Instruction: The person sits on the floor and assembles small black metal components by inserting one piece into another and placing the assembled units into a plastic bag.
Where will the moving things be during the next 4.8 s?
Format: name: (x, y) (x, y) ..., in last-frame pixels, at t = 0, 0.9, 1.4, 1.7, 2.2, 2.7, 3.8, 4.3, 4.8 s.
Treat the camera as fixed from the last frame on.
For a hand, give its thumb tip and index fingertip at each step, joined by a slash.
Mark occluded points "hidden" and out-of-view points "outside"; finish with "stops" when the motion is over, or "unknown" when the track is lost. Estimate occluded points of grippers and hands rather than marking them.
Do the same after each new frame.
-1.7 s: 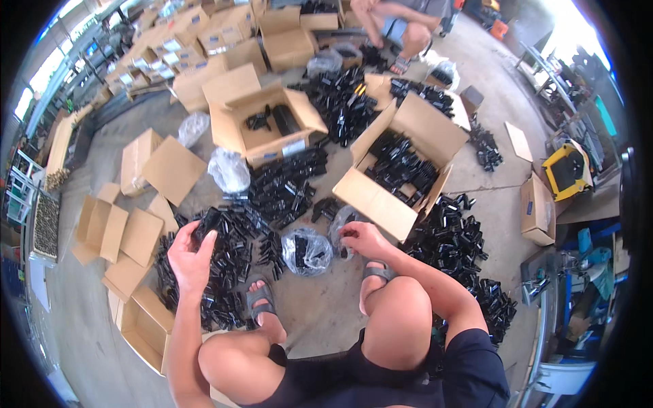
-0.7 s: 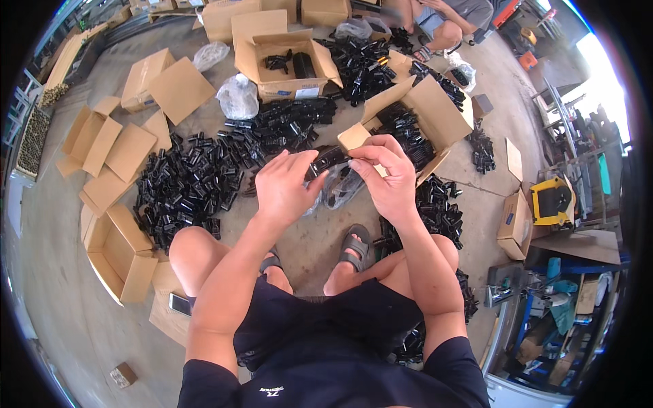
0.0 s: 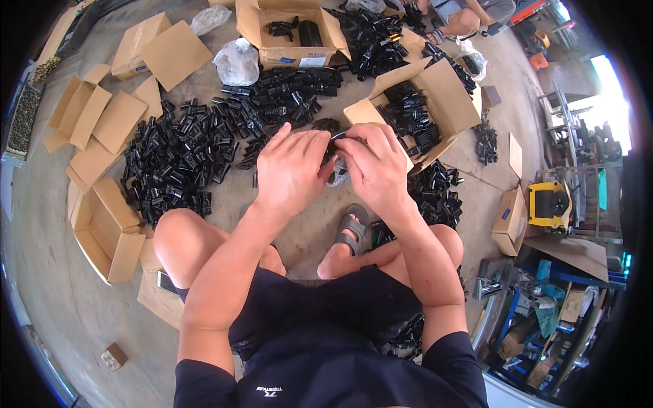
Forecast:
black L-shaped metal pipe joint: (334, 145) (330, 146) (333, 153) (338, 152) (336, 153) (341, 158) (299, 123) (239, 88) (251, 91)
left hand: (328, 160)/(326, 137) (326, 158)/(319, 135) (334, 166)/(331, 143) (328, 164)/(329, 142) (312, 146)/(313, 132) (322, 168)/(325, 147) (279, 117)/(281, 108) (218, 88)/(217, 85) (234, 88)/(233, 85)
right hand: (346, 154)/(344, 144) (348, 153)/(355, 137) (344, 159)/(340, 137) (345, 156)/(341, 136) (351, 158)/(350, 135) (345, 169)/(345, 134) (355, 124)/(348, 125) (343, 162)/(344, 162) (336, 182)/(336, 178)

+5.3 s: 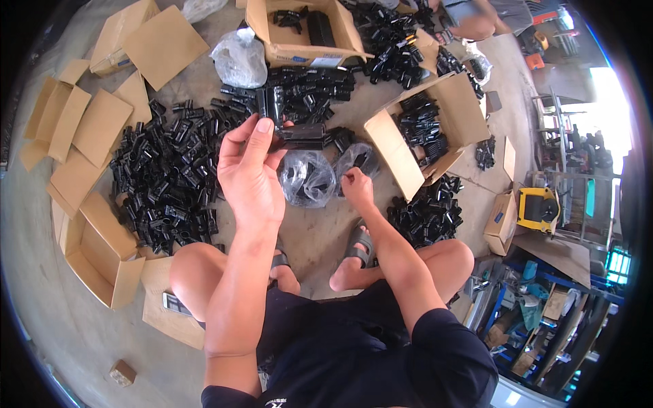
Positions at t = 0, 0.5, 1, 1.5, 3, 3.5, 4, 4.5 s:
black L-shaped metal pipe joint: (286, 124) (311, 134) (334, 169) (368, 177) stops
small black bolt: hidden hidden (321, 254) (397, 171) hidden hidden hidden hidden
left hand: (260, 125)/(258, 119) (289, 135)/(283, 128) (312, 168)/(310, 158) (353, 174)/(348, 162) (361, 183)/(355, 172) stops
right hand: (344, 176)/(348, 175) (315, 219)/(310, 214) (336, 255)/(334, 249) (404, 181)/(403, 166) (376, 181)/(375, 175) (376, 183)/(375, 177) stops

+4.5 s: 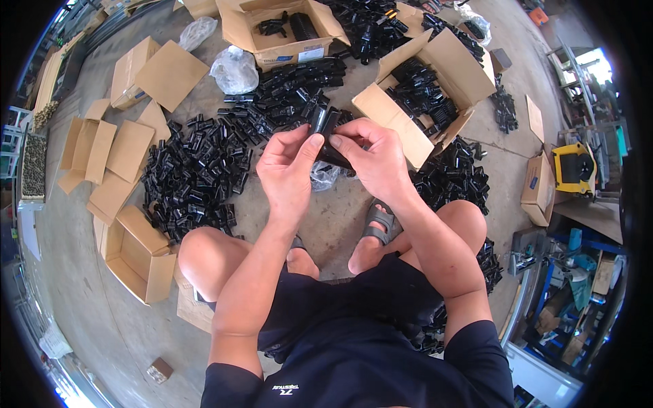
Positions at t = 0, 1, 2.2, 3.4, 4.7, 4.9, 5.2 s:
black L-shaped metal pipe joint: (324, 132) (326, 134) (330, 132) (328, 134) (342, 149) stops
right hand: (337, 140)/(337, 138) (339, 141)/(340, 142) (337, 141)/(340, 136) (337, 142)/(341, 141) (354, 160)/(349, 128) (352, 160)/(347, 127) (353, 160)/(349, 133)

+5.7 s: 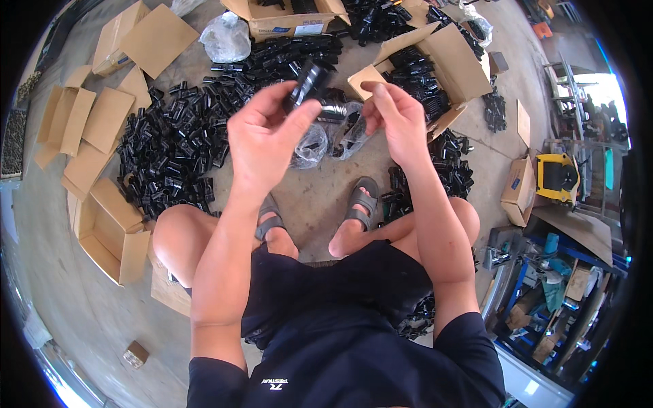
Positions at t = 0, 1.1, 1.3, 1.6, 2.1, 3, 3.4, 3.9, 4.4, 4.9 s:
black L-shaped metal pipe joint: (311, 95) (239, 61) (238, 63) (251, 65) (269, 70) (340, 117) (338, 121) (332, 116) (346, 116) (348, 120)
left hand: (313, 107)/(303, 88) (238, 74)/(228, 61) (238, 77)/(227, 64) (247, 80)/(240, 67) (273, 82)/(260, 68) (334, 126)/(327, 102) (333, 129)/(330, 103) (327, 127)/(322, 105) (341, 129)/(337, 107) (338, 128)/(338, 108)
right hand: (369, 92)/(357, 93) (297, 158)/(297, 152) (296, 157)/(295, 151) (297, 158)/(297, 153) (331, 98)/(328, 94) (367, 123)/(359, 108) (359, 121)/(355, 110) (349, 120)/(347, 100) (352, 120)/(347, 103) (350, 122)/(346, 110)

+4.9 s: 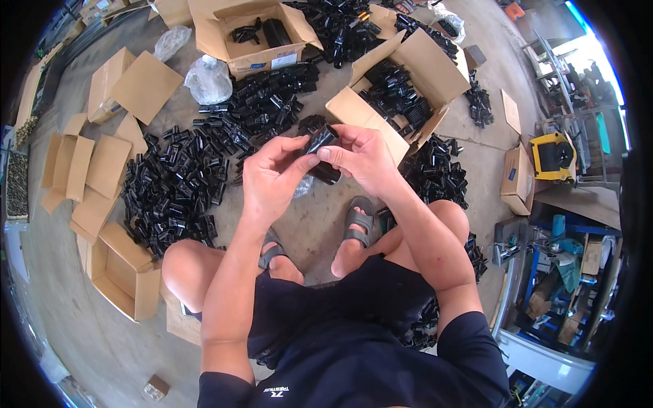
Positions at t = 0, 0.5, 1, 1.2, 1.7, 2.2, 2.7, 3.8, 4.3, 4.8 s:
black L-shaped metal pipe joint: (320, 149) (279, 129) (266, 128) (268, 124) (265, 117) (267, 152) (289, 226) (307, 228) stops
small black bolt: hidden hidden hidden hidden hidden (338, 155) (331, 202) hidden hidden hidden
left hand: (312, 159)/(310, 140) (261, 126)/(261, 121) (247, 124)/(252, 120) (249, 123)/(252, 118) (243, 118)/(242, 115) (247, 149)/(245, 144) (272, 227)/(272, 221) (299, 236)/(292, 226) stops
right hand: (321, 151)/(318, 139) (339, 141)/(342, 141) (331, 179)/(332, 176) (330, 180)/(333, 175) (339, 154)/(341, 151) (350, 161)/(341, 151) (336, 208)/(331, 198) (318, 227)/(314, 225) (315, 228)/(309, 227) (320, 233)/(319, 228)

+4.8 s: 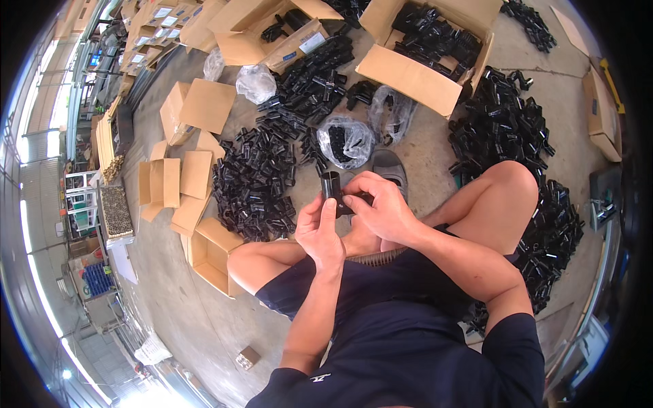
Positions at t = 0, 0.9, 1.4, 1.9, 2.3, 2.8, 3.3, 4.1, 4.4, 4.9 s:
black L-shaped metal pipe joint: (334, 192) (335, 191) (330, 189) (323, 189) (322, 191) (322, 194) (319, 193) (324, 191) (325, 189) (328, 175)
left hand: (331, 203)/(324, 196) (332, 203)/(325, 194) (323, 202)/(319, 191) (316, 201)/(312, 191) (313, 202)/(310, 193) (314, 203)/(310, 194) (315, 205)/(311, 194) (316, 202)/(312, 192) (318, 201)/(314, 192) (319, 190)/(319, 177)

